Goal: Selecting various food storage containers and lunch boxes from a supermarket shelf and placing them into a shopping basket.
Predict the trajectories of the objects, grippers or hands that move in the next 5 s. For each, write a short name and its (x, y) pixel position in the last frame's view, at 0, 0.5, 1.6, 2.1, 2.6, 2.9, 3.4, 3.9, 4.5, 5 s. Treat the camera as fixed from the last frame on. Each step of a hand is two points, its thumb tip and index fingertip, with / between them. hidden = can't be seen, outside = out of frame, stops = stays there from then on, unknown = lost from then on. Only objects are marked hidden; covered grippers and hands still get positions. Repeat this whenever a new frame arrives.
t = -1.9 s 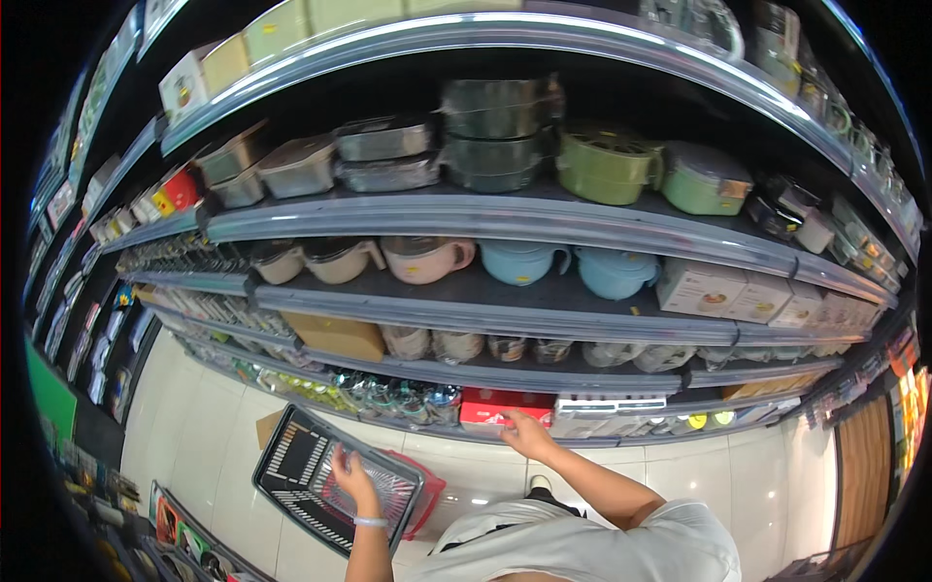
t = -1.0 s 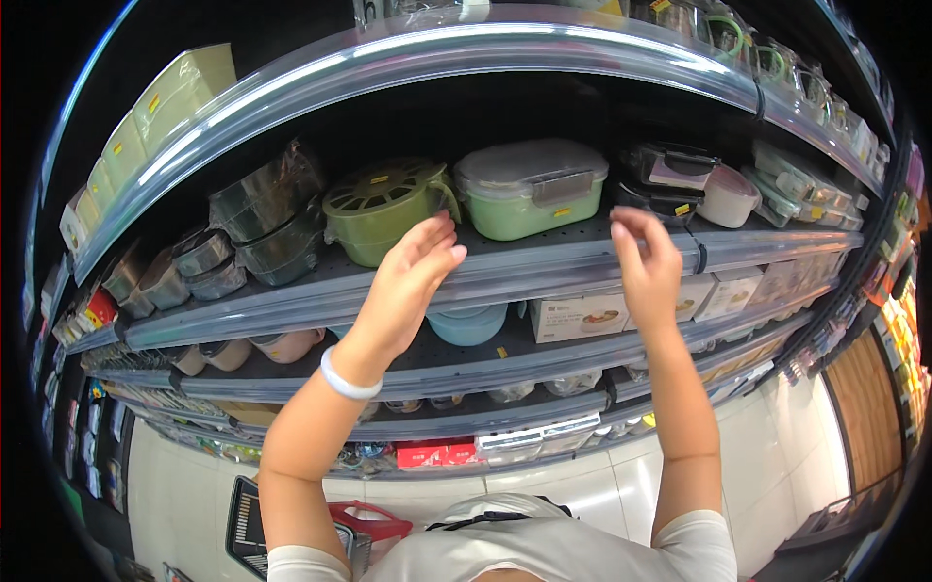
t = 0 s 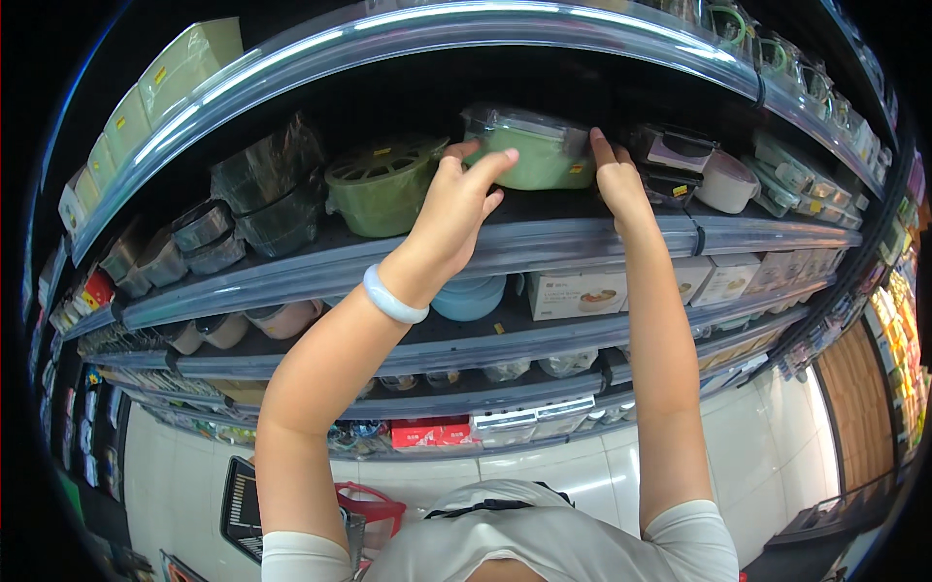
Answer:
mint green lunch box with clear lid: (530, 148) (530, 163) (309, 451) (321, 519) (336, 530) (358, 527) (357, 527) (338, 536) stops
black plastic shopping basket: (274, 521) (274, 521) (274, 521) (274, 521) (292, 518) (296, 518) (304, 516) (276, 519) stops
left hand: (506, 153)/(487, 145) (512, 137)/(512, 152) (294, 500)/(277, 474) outside (349, 578)/(340, 579) (350, 577)/(342, 578) (345, 573)/(343, 578) (268, 533)/(263, 530) (298, 369)/(298, 349) (343, 205)/(340, 202)
right hand: (596, 133)/(607, 146) (596, 142)/(597, 143) (345, 414)/(349, 395) (319, 503)/(336, 490) (330, 517)/(342, 508) (361, 513)/(366, 510) (356, 513)/(358, 501) (304, 498)/(310, 484) (378, 397)/(374, 388) (444, 134)/(457, 146)

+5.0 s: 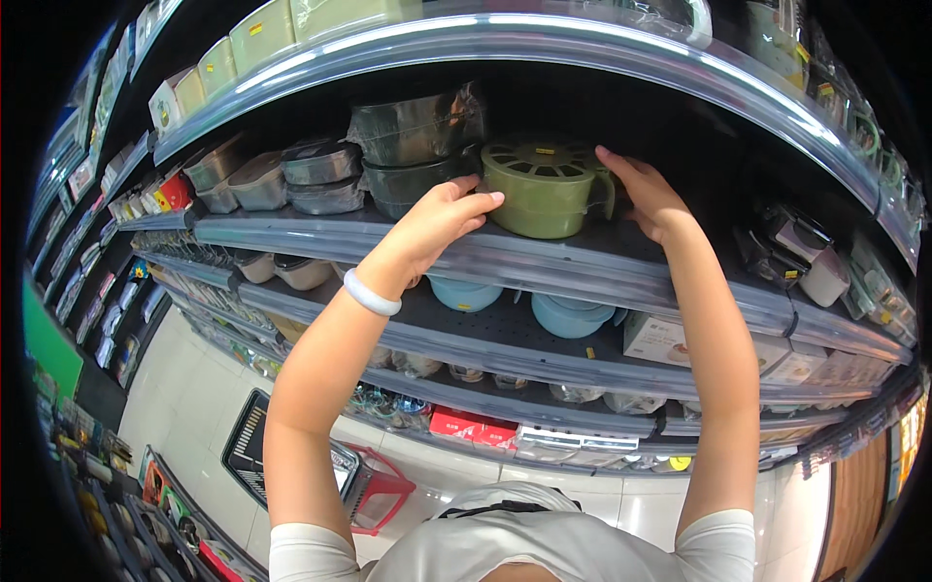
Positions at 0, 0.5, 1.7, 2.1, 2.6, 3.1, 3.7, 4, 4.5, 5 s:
olive green round container: (542, 185) (607, 176) (359, 487) (371, 505) (351, 494) (335, 490) (335, 490) (335, 490) (335, 490) hidden
dark green round container in plastic wrap: (415, 127) (415, 127) (415, 127) (415, 127) (415, 127) (415, 127) (420, 121) (366, 146) (266, 385) (331, 483)
left hand: (494, 193)/(479, 186) (585, 273)/(544, 159) (329, 497)/(337, 504) (340, 509)/(348, 514) (312, 477)/(305, 477) (306, 290)/(303, 261) (373, 114)/(368, 100) (310, 200)/(301, 138) (251, 422)/(237, 406) (321, 501)/(317, 500)
right hand: (603, 153)/(603, 167) (688, 184)/(679, 170) (351, 468)/(343, 460) (360, 481)/(353, 474) (335, 471)/(330, 458) (417, 307)/(414, 297) (460, 81)/(498, 79) (440, 129)/(461, 110) (298, 379)/(300, 352) (354, 470)/(345, 457)

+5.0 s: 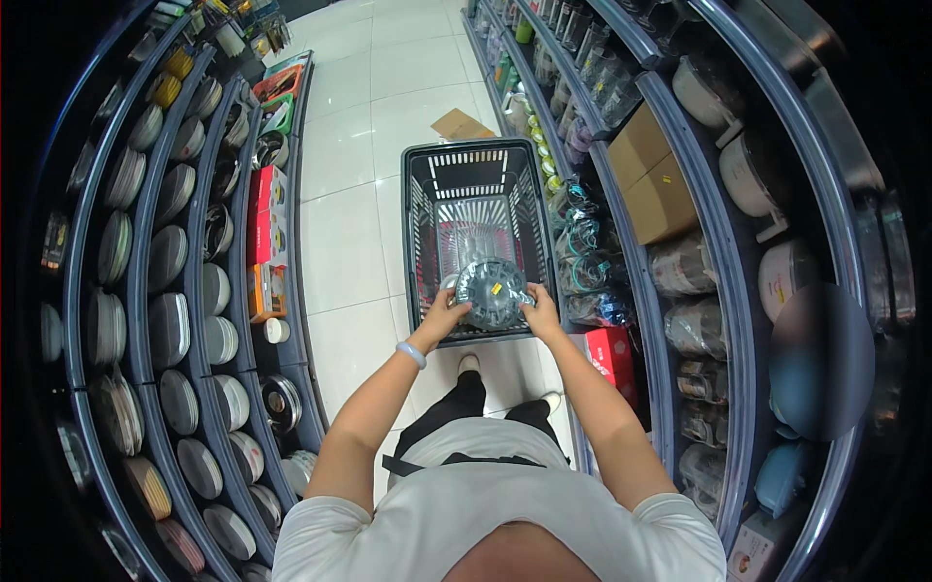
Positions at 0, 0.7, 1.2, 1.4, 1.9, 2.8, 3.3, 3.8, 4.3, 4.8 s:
dark green round container in plastic wrap: (880, 384) (880, 384) (880, 384) (879, 369) (883, 386) (640, 223) (481, 288) (478, 291) (483, 298) (483, 298)
left hand: (470, 305)/(459, 290) (487, 270)/(472, 250) (870, 375)/(878, 339) (874, 382)/(876, 334) (877, 389)/(890, 340) (575, 247)/(563, 204) (457, 314)/(442, 299) (445, 313)/(431, 303) (620, 205)/(620, 170) (884, 187)/(869, 167)
right hand: (520, 304)/(526, 285) (568, 310)/(582, 289) (901, 417)/(904, 418) (892, 390)/(886, 398) (891, 416)/(884, 420) (682, 276)/(695, 247) (518, 298)/(521, 278) (513, 302)/(524, 276) (755, 320)/(771, 296) (908, 308)/(892, 308)

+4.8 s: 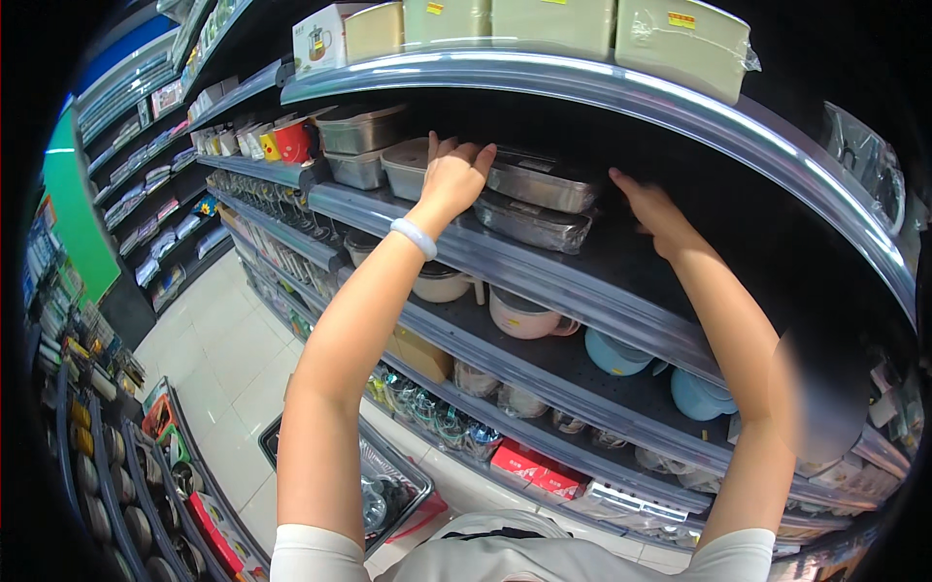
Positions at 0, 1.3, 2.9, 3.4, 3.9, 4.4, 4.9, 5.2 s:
shallow steel lunch box in plastic wrap: (542, 180) (315, 279) (357, 480) (353, 467) stops
shallow steel lunch box in plastic wrap: (532, 223) (532, 223) (532, 223) (532, 223) (532, 223) (534, 213) (553, 198) (516, 218)
left hand: (493, 153)/(482, 154) (276, 309)/(260, 279) (345, 484)/(338, 488) (310, 403)/(311, 399) (442, 229)/(443, 218) (491, 200)/(469, 212) (514, 201)/(487, 188) (441, 249)/(431, 228)
right hand: (614, 172)/(620, 188) (378, 245)/(373, 254) (367, 470)/(372, 457) (363, 414)/(362, 403) (557, 259)/(560, 246) (580, 207)/(596, 224) (590, 212)/(602, 204) (576, 238)/(611, 191)

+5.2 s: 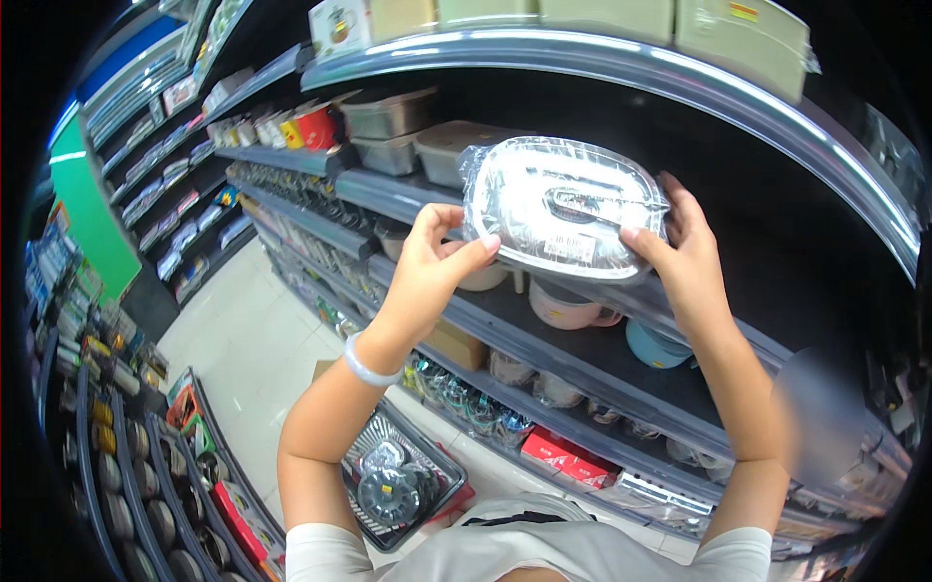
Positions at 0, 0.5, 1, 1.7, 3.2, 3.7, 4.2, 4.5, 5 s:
shallow steel lunch box in plastic wrap: (565, 208) (357, 330) (339, 427) (394, 460) (381, 452) stops
deep steel container with white lid: (449, 150) (449, 150) (449, 150) (449, 150) (449, 150) (449, 150) (476, 156) (474, 157) (492, 146)
left hand: (486, 241)/(473, 219) (313, 368)/(310, 359) (325, 453)/(323, 454) (385, 484)/(382, 480) (332, 436)/(331, 432) (360, 213)/(368, 206) (417, 138)/(414, 159) (421, 139)/(421, 163) (440, 138)/(433, 159)
right hand: (628, 232)/(659, 181) (407, 328)/(424, 272) (360, 407)/(367, 398) (410, 443)/(412, 435) (380, 420)/(383, 410) (426, 239)/(424, 229) (517, 130)/(543, 144) (516, 141)/(524, 152) (555, 128)/(556, 138)

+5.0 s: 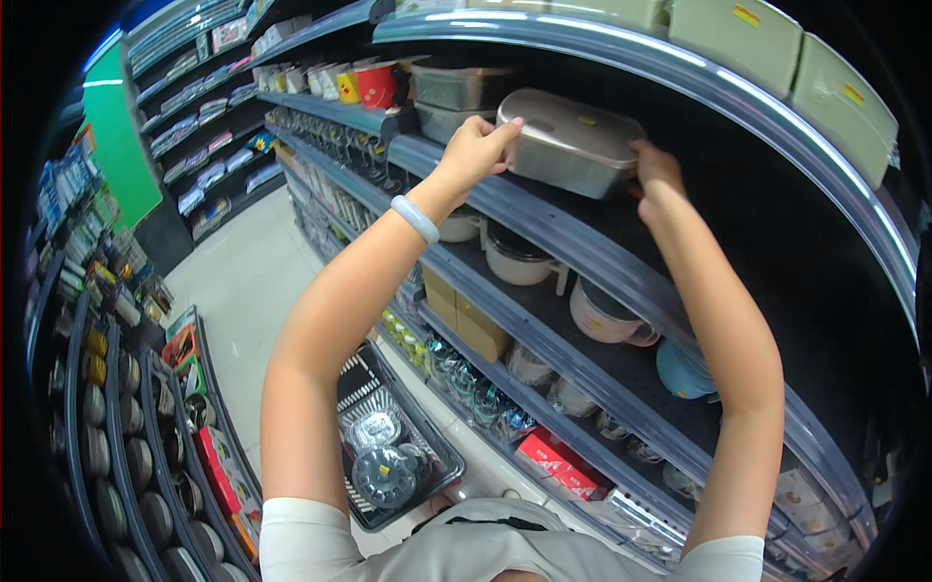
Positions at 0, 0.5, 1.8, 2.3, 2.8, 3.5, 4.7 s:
deep steel container with white lid: (571, 143) (428, 198) (381, 430) (373, 429) (362, 413) stops
stack of two lidded steel containers: (456, 99) (456, 99) (456, 99) (456, 99) (456, 99) (459, 101) (524, 124)
left hand: (520, 122)/(505, 141) (379, 259)/(372, 249) (366, 460)/(359, 457) (363, 450)/(357, 451) (309, 374)/(304, 369) (399, 92)/(404, 104) (461, 73)/(461, 92)
right hand: (633, 139)/(629, 149) (555, 162)/(549, 158) (408, 422)/(407, 414) (404, 421)/(412, 407) (372, 343)/(372, 326) (505, 114)/(513, 123) (577, 81)/(578, 105)

